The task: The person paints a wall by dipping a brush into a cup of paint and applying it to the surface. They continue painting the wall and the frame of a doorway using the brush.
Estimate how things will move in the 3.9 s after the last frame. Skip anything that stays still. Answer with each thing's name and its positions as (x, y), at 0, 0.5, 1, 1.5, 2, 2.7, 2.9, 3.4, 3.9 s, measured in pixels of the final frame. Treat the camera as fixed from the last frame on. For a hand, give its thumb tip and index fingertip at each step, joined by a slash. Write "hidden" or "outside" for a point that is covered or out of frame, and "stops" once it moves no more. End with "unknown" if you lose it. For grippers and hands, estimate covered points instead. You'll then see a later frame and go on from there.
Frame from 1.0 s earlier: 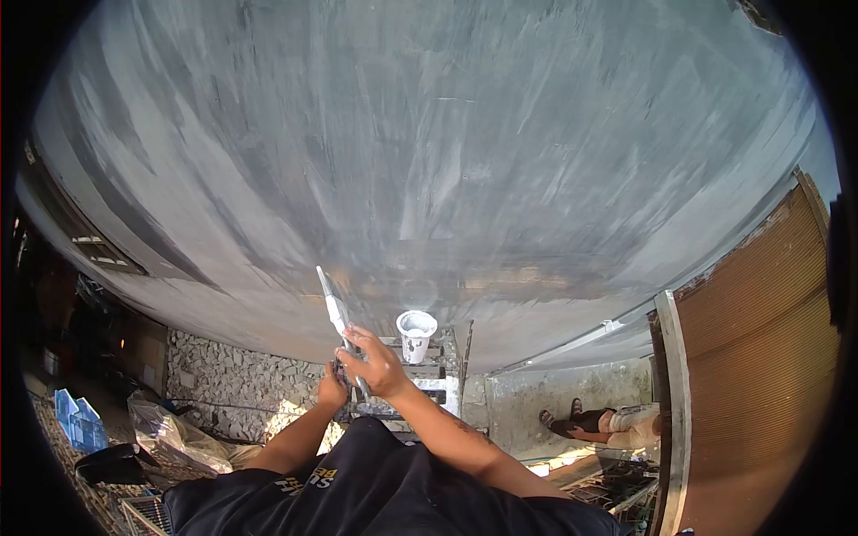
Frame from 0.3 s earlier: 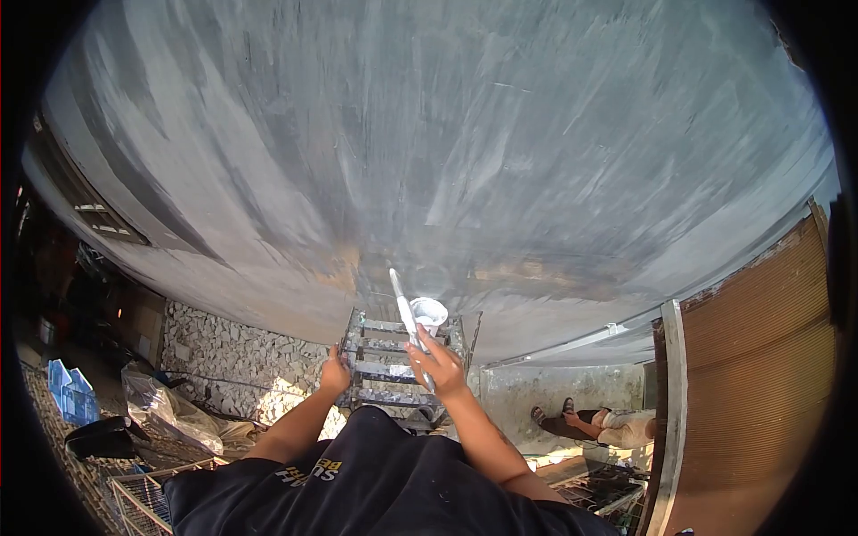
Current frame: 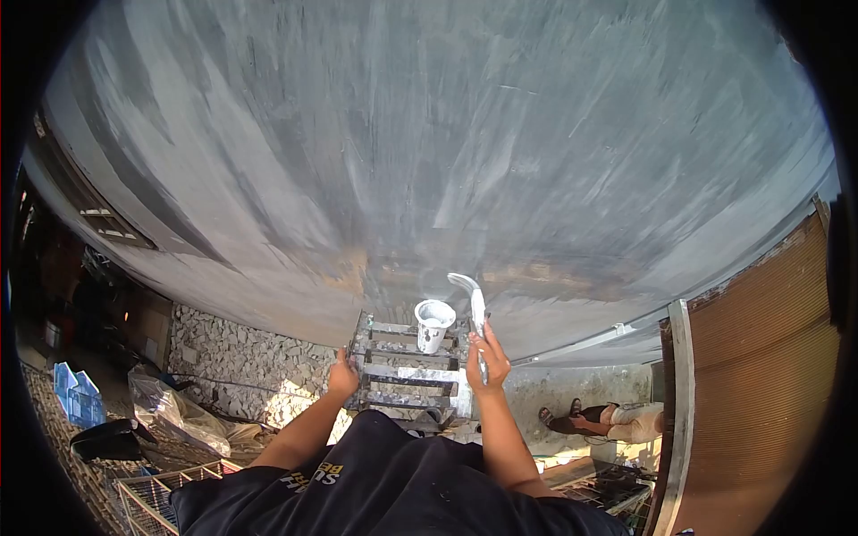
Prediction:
white paint brush: (477, 311) (503, 335) (405, 305) (384, 304) (412, 314) (384, 315) (458, 320) (383, 311) (372, 305)
right hand: (472, 342)/(473, 335) (503, 360)/(506, 355) (410, 339)/(406, 328) (397, 342)/(395, 337) (416, 350)/(421, 350) (393, 349)/(391, 344) (453, 349)/(455, 346) (384, 343)/(384, 339) (377, 347)/(379, 345)

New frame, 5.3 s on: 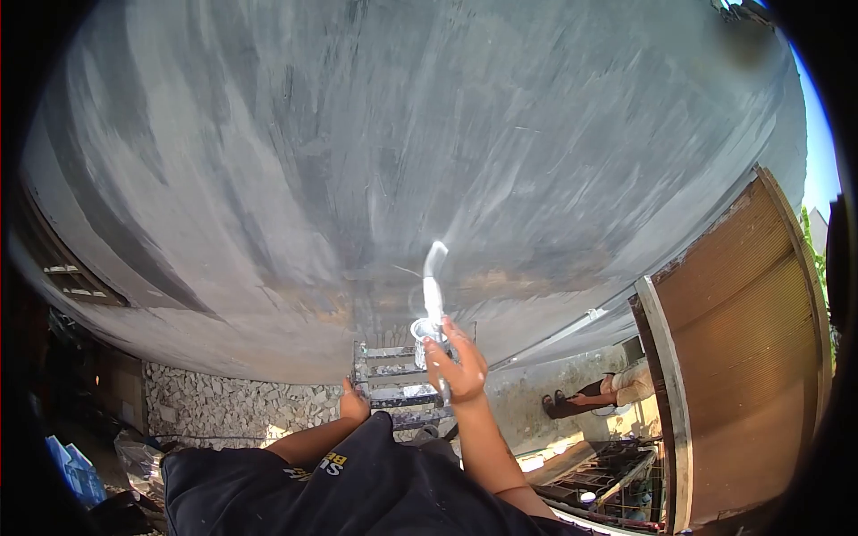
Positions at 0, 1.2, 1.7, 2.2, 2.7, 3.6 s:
white paint brush: (433, 301) (543, 272) (531, 286) (650, 287) (648, 286) (622, 294)
right hand: (432, 345)/(430, 338) (553, 300)/(556, 297) (532, 324)/(535, 319) (648, 307)/(649, 304) (647, 307)/(648, 305) (621, 316)/(625, 316)

